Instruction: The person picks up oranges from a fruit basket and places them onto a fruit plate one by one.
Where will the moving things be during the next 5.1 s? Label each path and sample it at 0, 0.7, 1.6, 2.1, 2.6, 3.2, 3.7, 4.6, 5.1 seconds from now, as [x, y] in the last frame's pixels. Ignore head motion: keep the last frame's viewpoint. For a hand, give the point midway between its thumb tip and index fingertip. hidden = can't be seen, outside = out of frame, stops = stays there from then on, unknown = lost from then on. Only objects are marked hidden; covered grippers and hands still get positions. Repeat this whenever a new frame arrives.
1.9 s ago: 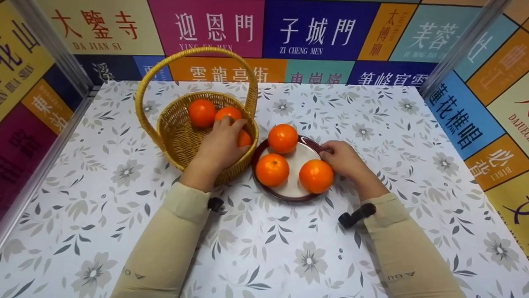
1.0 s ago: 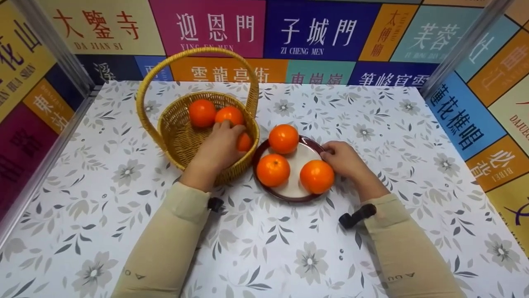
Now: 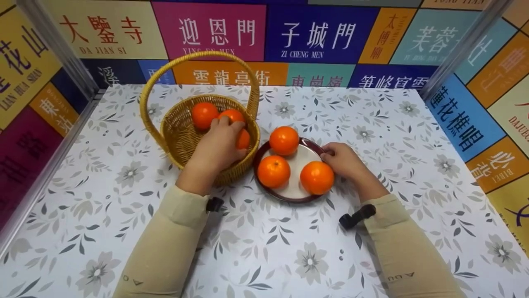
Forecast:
orange: [240, 138] [253, 136] [276, 144] [283, 149] [280, 150] [279, 150] [281, 148] [287, 141] [286, 140]
left hand: [250, 134] [266, 131] [287, 144] [295, 144] [291, 146] [289, 146] [292, 143] [299, 136] [297, 130]

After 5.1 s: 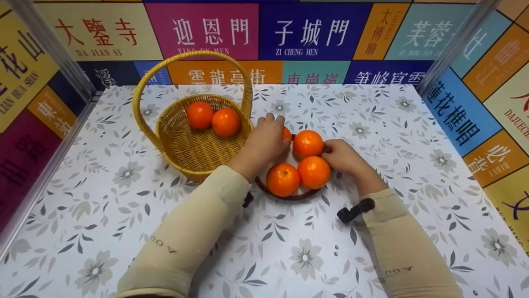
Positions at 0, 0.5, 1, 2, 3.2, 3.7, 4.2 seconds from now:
orange: [226, 122] [226, 122] [227, 122] [229, 122] [244, 123] [264, 142] [271, 150]
left hand: [291, 128] [274, 112] [237, 104] [239, 116] [253, 119] [279, 140] [278, 145]

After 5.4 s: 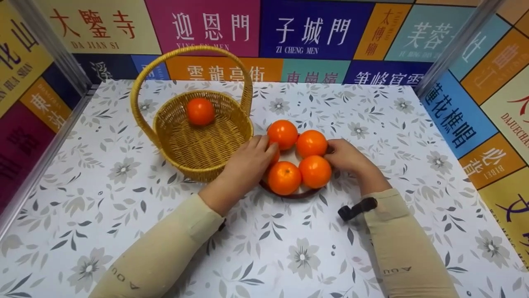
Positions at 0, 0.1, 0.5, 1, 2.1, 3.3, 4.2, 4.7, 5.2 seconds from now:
orange: [200, 111] [200, 111] [200, 111] [200, 111] [200, 111] [207, 110] [213, 110] [226, 108] [245, 115]
left hand: [272, 150] [272, 151] [276, 145] [269, 116] [215, 80] [215, 103] [224, 109] [233, 105] [255, 112]

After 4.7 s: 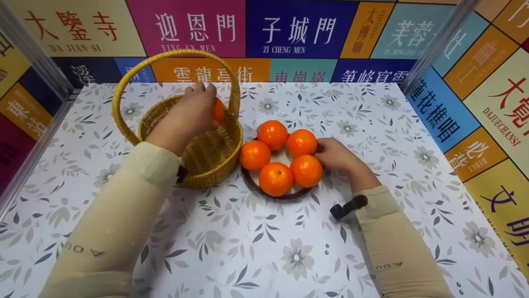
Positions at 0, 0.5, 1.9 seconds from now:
orange: [213, 110] [233, 117] [288, 146]
left hand: [221, 107] [243, 113] [297, 143]

